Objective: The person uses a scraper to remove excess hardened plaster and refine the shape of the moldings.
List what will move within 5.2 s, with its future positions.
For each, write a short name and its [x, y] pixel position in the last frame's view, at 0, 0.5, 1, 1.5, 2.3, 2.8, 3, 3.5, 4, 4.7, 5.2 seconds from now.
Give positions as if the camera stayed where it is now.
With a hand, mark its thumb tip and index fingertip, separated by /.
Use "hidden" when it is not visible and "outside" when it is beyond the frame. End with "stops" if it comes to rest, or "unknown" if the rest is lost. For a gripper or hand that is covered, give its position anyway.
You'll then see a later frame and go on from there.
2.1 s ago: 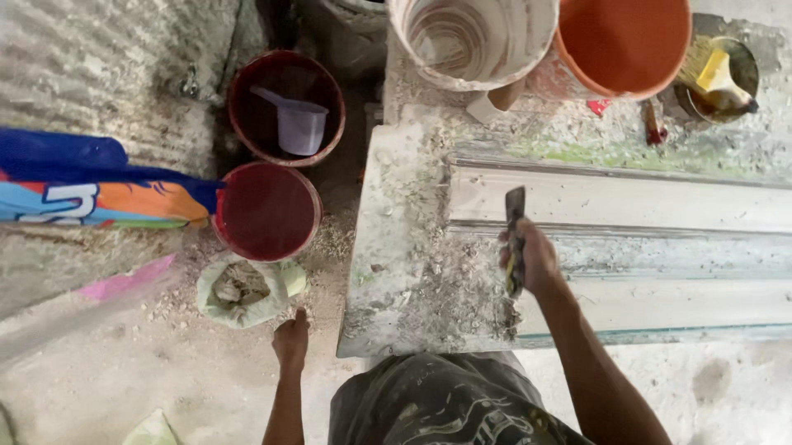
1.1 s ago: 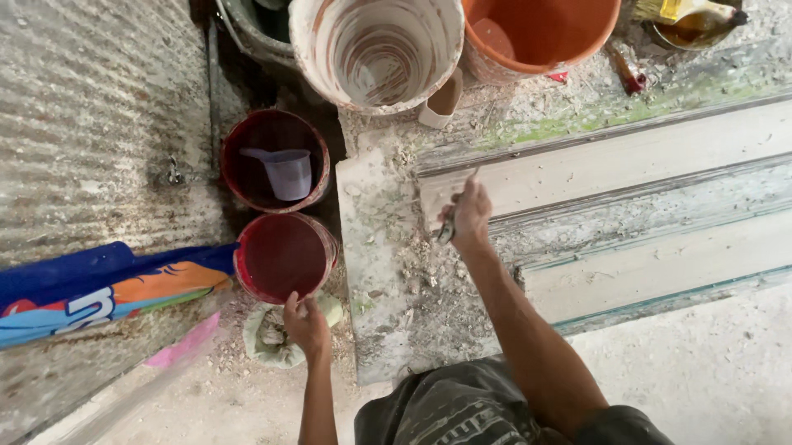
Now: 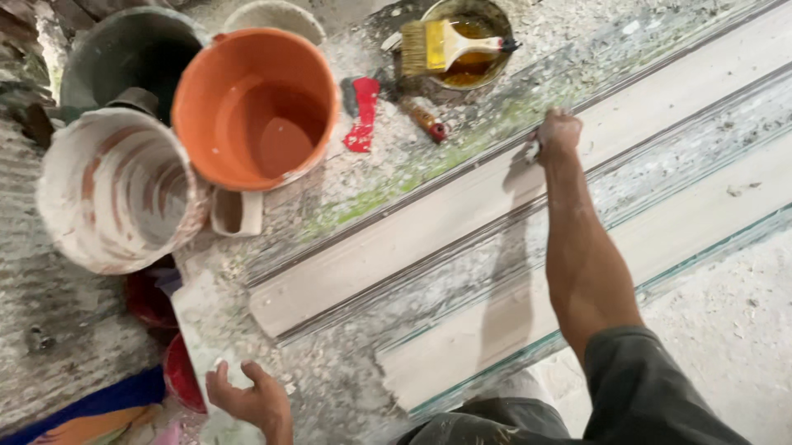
metal scraper with yellow-black handle: [542, 140] [496, 160] [709, 59] outside outside outside outside outside outside outside outside
left hand: [243, 367]/[223, 366] [420, 190]/[395, 182] [454, 177]/[424, 176] [616, 79]/[551, 93] [707, 36]/[670, 40] outside/[750, 6] outside outside outside outside outside
right hand: [555, 107]/[543, 123] [519, 123]/[531, 132] [726, 26]/[707, 42] outside outside outside outside outside outside outside outside

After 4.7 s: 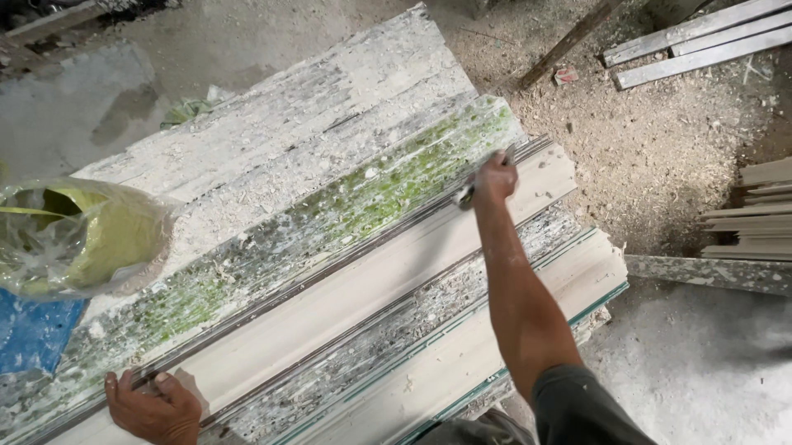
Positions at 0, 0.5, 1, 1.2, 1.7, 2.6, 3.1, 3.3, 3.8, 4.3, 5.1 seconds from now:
metal scraper with yellow-black handle: [483, 182] [483, 180] [424, 247] [453, 235] [424, 243] [490, 286] [422, 322] [487, 283] [434, 301] outside outside
left hand: [155, 375]/[130, 372] [157, 373]/[134, 370] [157, 378]/[135, 372] [155, 380]/[136, 373] [155, 385]/[137, 376] [156, 382]/[141, 375] [145, 395]/[135, 383] [143, 398]/[130, 389] outside outside outside
right hand: [502, 153]/[494, 160] [505, 151]/[502, 154] [424, 215]/[428, 215] [434, 217]/[431, 214] [404, 248]/[379, 238] [478, 292]/[466, 280] [419, 316]/[395, 307] [486, 295]/[470, 277] [432, 315]/[416, 298] outside outside

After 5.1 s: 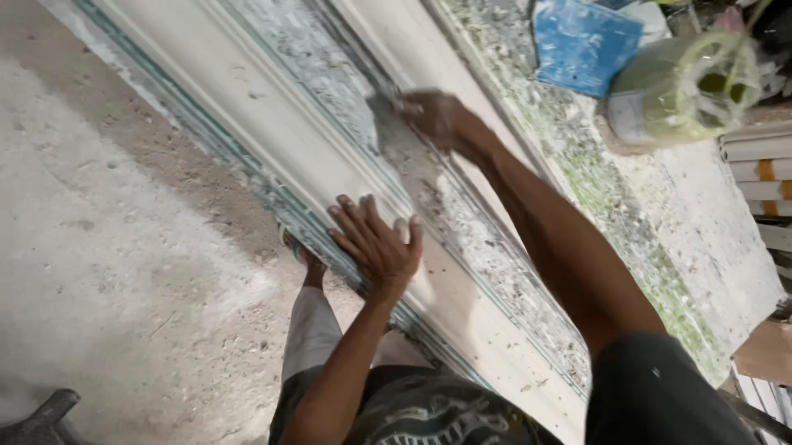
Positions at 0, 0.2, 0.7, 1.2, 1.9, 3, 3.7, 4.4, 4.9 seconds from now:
metal scraper with yellow-black handle: [408, 106] [352, 32] [464, 181] outside outside outside outside outside [370, 34]
left hand: [415, 215]/[367, 194] [394, 205]/[351, 181] [213, 22]/outside outside outside outside outside outside outside
right hand: [399, 114]/[399, 105] [339, 30]/[350, 45] [449, 177]/[457, 172] outside outside outside outside outside [357, 22]/[375, 49]

